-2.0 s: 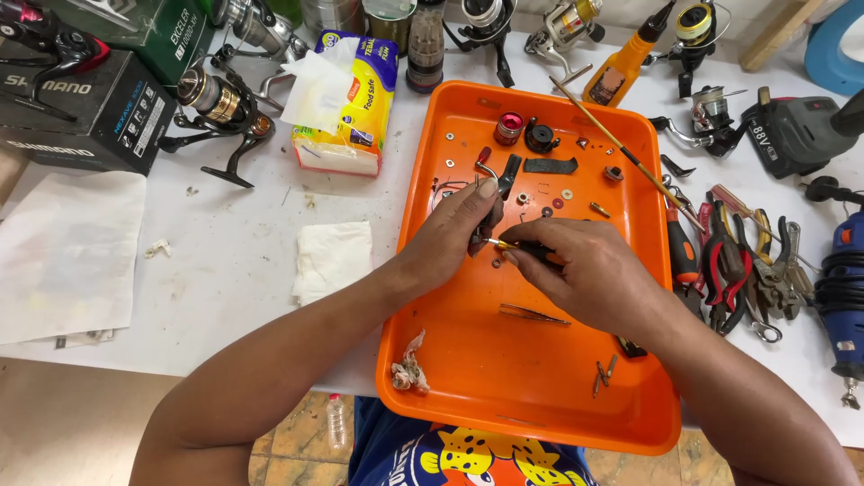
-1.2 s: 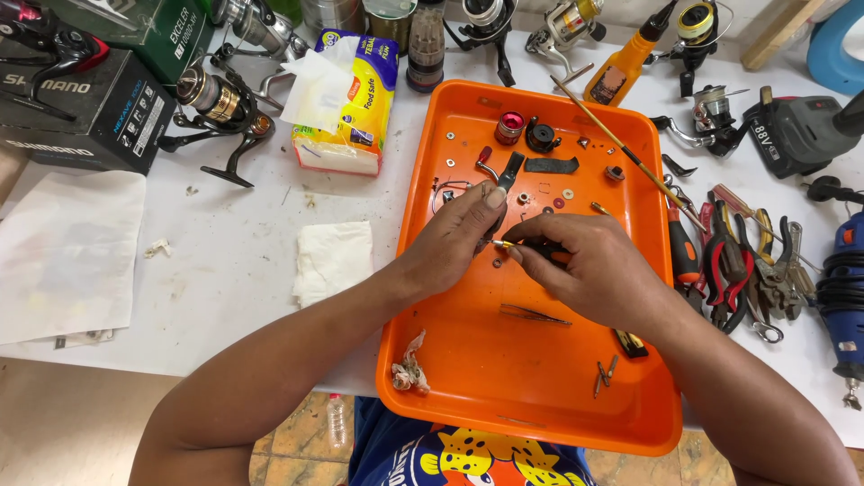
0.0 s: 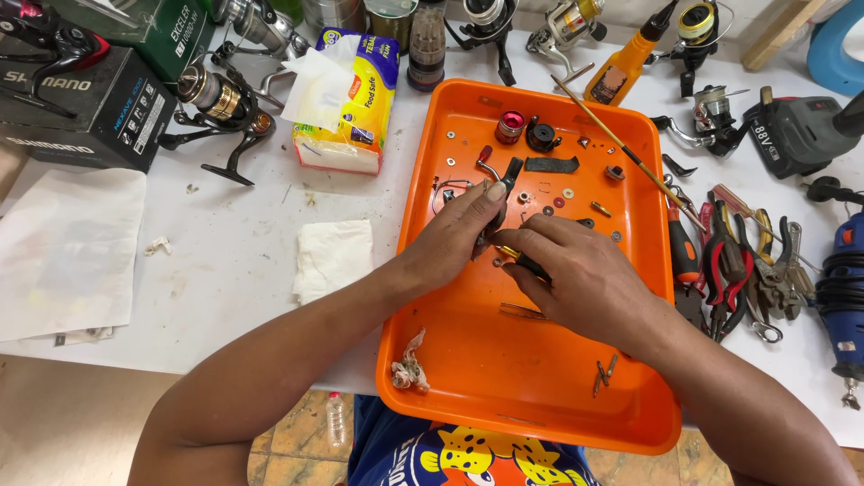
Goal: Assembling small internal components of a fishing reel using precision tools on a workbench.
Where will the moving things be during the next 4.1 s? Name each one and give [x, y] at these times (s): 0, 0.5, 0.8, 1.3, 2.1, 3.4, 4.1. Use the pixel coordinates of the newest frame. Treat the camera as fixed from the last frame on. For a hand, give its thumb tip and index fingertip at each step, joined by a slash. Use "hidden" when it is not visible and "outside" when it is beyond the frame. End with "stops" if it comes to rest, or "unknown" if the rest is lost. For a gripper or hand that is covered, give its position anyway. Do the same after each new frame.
black fishing reel body: [491, 221] [491, 224] [484, 221] [441, 176] [441, 183] stops
black and gold screwdriver: [528, 263] [527, 266] [529, 266] [518, 271] [641, 220] hidden hidden
left hand: [499, 185]/[500, 226] [501, 190]/[501, 227] [491, 181]/[495, 221] [424, 135]/[447, 170] [432, 138]/[448, 184] [432, 146]/[450, 180] [432, 148]/[451, 180]
right hand: [511, 264]/[502, 240] [512, 264]/[499, 243] [513, 265]/[499, 244] [502, 275]/[485, 257] [630, 232]/[616, 210] [642, 256]/[639, 258] [655, 241]/[646, 244]

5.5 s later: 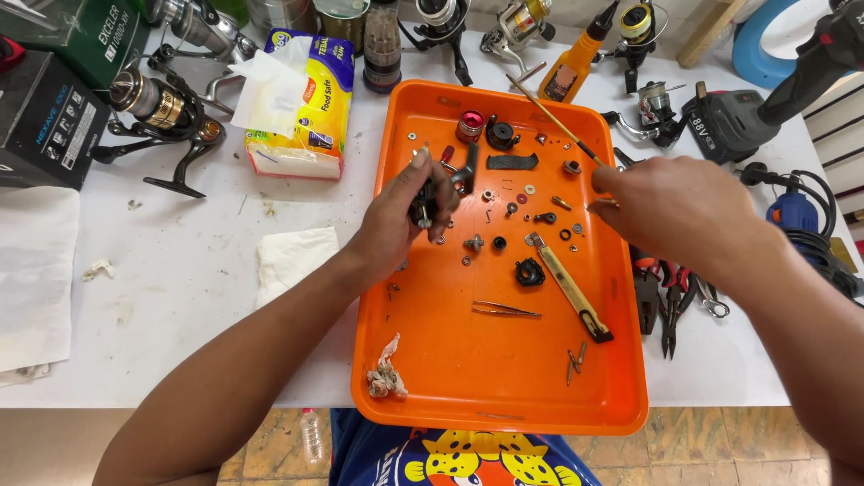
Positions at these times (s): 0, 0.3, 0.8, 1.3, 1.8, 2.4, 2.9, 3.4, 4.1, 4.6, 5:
black fishing reel body: [425, 204] [455, 239] [465, 260] [465, 258] [467, 257] [467, 256] [466, 256] [464, 256] [460, 252] [459, 251] [444, 231]
black and gold screwdriver: hidden [593, 166] [523, 197] [525, 195] [522, 197] [528, 197] [528, 195] [532, 194] [526, 192] [564, 157] [600, 152]
thin metal reel shaft: hidden hidden [471, 234] [472, 230] [472, 229] [474, 227] [474, 226] [476, 226] [477, 218] [501, 187] [516, 187]
left hand: [424, 152]/[442, 205] [450, 176]/[468, 257] [465, 197]/[497, 276] [467, 191]/[499, 265] [465, 182]/[505, 251] [464, 186]/[504, 255] [465, 182]/[497, 259] [468, 192]/[493, 261] [460, 191]/[489, 266] [459, 186]/[486, 270] [428, 158]/[472, 246]
right hand: [594, 212]/[607, 193] [546, 161]/[550, 153] [482, 201]/[484, 221] [475, 211]/[471, 215] [471, 215]/[469, 224] [474, 214]/[472, 217] [477, 207]/[475, 216] [487, 200]/[486, 204] [494, 186]/[484, 192] [530, 151]/[526, 162] [554, 149]/[551, 158]

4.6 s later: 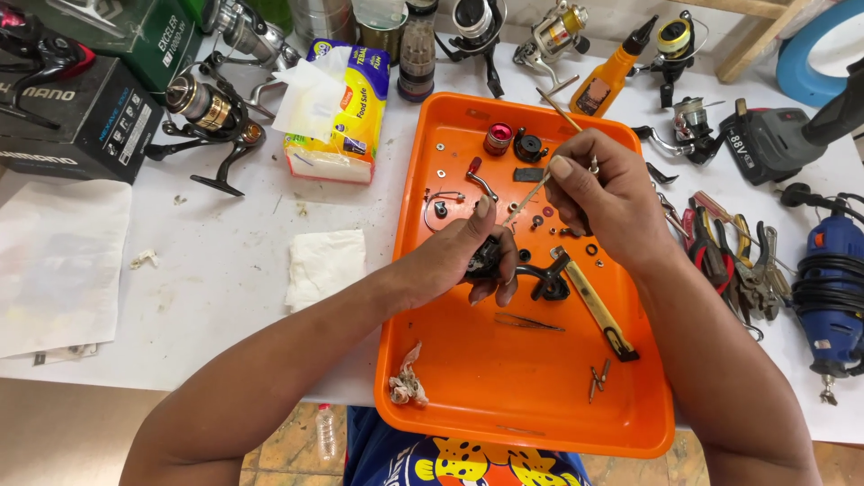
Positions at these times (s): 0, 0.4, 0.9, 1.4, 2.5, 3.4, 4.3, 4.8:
black fishing reel body: [485, 259] [471, 238] [442, 202] stops
black and gold screwdriver: [594, 170] [632, 167] [643, 178] [656, 178] [662, 196] [650, 162] [648, 153] [626, 155]
thin metal reel shaft: [529, 197] [545, 198] [573, 216] [578, 214] [592, 252] [608, 189] [608, 169] [580, 173]
left hand: [489, 195]/[511, 279] [459, 166]/[497, 255] [422, 137]/[464, 210] [422, 138]/[466, 209] [423, 138]/[465, 209] [424, 140]/[467, 211] [422, 138]/[466, 211] [416, 140]/[470, 209]
right hand: [560, 163]/[556, 173] [585, 162]/[582, 170] [595, 185]/[592, 199] [604, 185]/[597, 198] [606, 216]/[616, 233] [631, 171]/[626, 175] [619, 159]/[619, 163] [597, 167]/[598, 157]

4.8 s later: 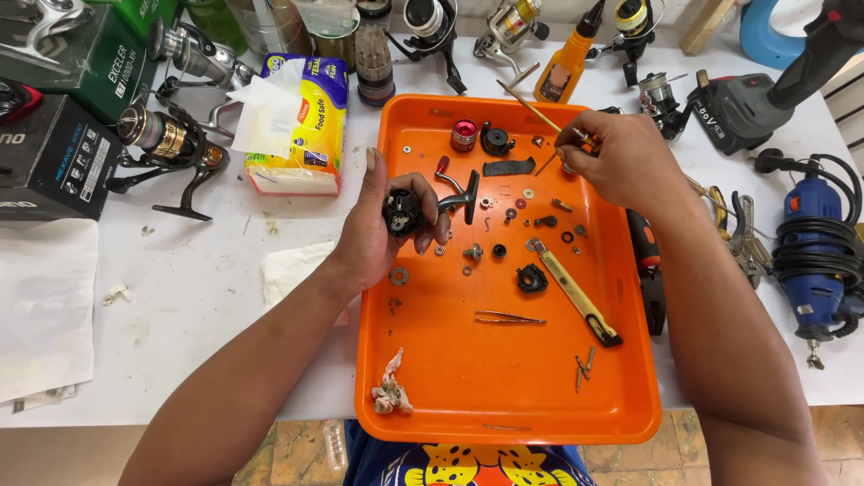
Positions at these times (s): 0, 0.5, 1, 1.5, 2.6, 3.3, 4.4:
black fishing reel body: [402, 213] [402, 214] [389, 206] stops
black and gold screwdriver: [590, 142] [588, 149] [578, 157] [559, 178] [556, 186] [558, 182] [593, 155]
thin metal reel shaft: [547, 163] [550, 171] [528, 179] [516, 207] [514, 210] [515, 208] [539, 176]
small silver slider block: [400, 223] [400, 224] [389, 217] stops
left hand: [366, 152]/[433, 214] [367, 154]/[433, 215] [344, 154]/[422, 207] [329, 152]/[410, 197] [337, 154]/[412, 199] stops
right hand: [563, 156]/[563, 146] [566, 164]/[565, 156] [548, 170]/[545, 160] [534, 188]/[529, 181] [531, 200]/[528, 195] [533, 198]/[530, 193] [558, 167]/[560, 163]

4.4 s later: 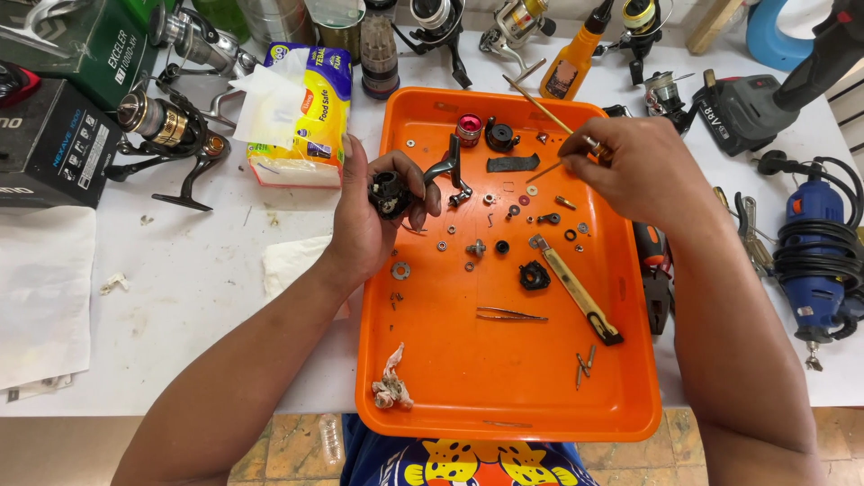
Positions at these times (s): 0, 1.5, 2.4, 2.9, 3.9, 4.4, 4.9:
black fishing reel body: [390, 194] [390, 196] [437, 229] [409, 194] [434, 216] [447, 225] [452, 229]
black and gold screwdriver: [599, 151] hidden [566, 179] [500, 286] [489, 395] stops
thin metal reel shaft: [544, 171] [560, 189] stops
metal tweezers: [510, 315] [510, 315] [510, 315] [510, 315] [498, 258] [486, 234] [474, 246]
small silver slider block: [389, 205] [388, 207] [432, 238] [406, 204] [432, 223] [442, 235] [446, 241]
left hand: [345, 139]/[415, 194] [346, 144]/[418, 195] [418, 172]/[468, 217] [386, 148]/[428, 174] [420, 172]/[458, 194] [437, 187]/[470, 198] [448, 194]/[475, 205]
right hand: [564, 163]/[565, 159] [605, 201]/[603, 202] [523, 176]/[525, 162] [499, 293]/[475, 270] [492, 276]/[495, 266] [486, 249]/[480, 220] [485, 243]/[483, 220]

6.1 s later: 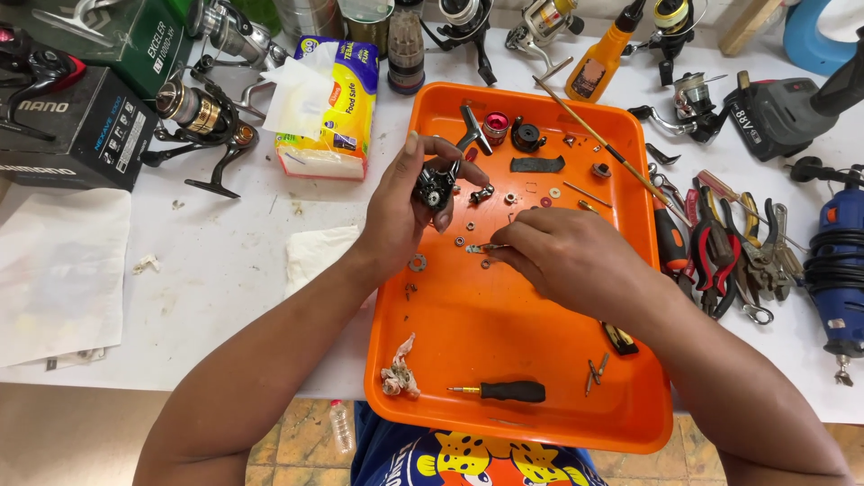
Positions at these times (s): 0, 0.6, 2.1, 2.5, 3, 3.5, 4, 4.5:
black fishing reel body: [435, 188] [436, 194] [471, 221] [472, 221] [473, 220] [456, 214] [445, 206] [434, 193]
metal tweezers: [494, 247] [477, 255] [482, 238] [482, 238] [481, 238] [511, 227] [535, 201] [501, 223]
small silver slider block: [473, 248] [457, 269] stops
small silver gear: [433, 197] [435, 203] [467, 232] [470, 232] [470, 234] [493, 233] [522, 206] [490, 228]
left hand: [413, 142]/[455, 154] [415, 146]/[459, 162] [458, 177]/[501, 186] [465, 180]/[500, 184] [467, 181]/[502, 180] [452, 171]/[492, 176] [433, 160]/[476, 165] [416, 152]/[462, 153]
right hand: [493, 249]/[501, 240] [483, 261]/[487, 248] [482, 238]/[486, 234] [485, 238]/[488, 234] [489, 237]/[489, 235] [528, 220]/[527, 216] [552, 186]/[541, 195] [522, 212]/[517, 213]

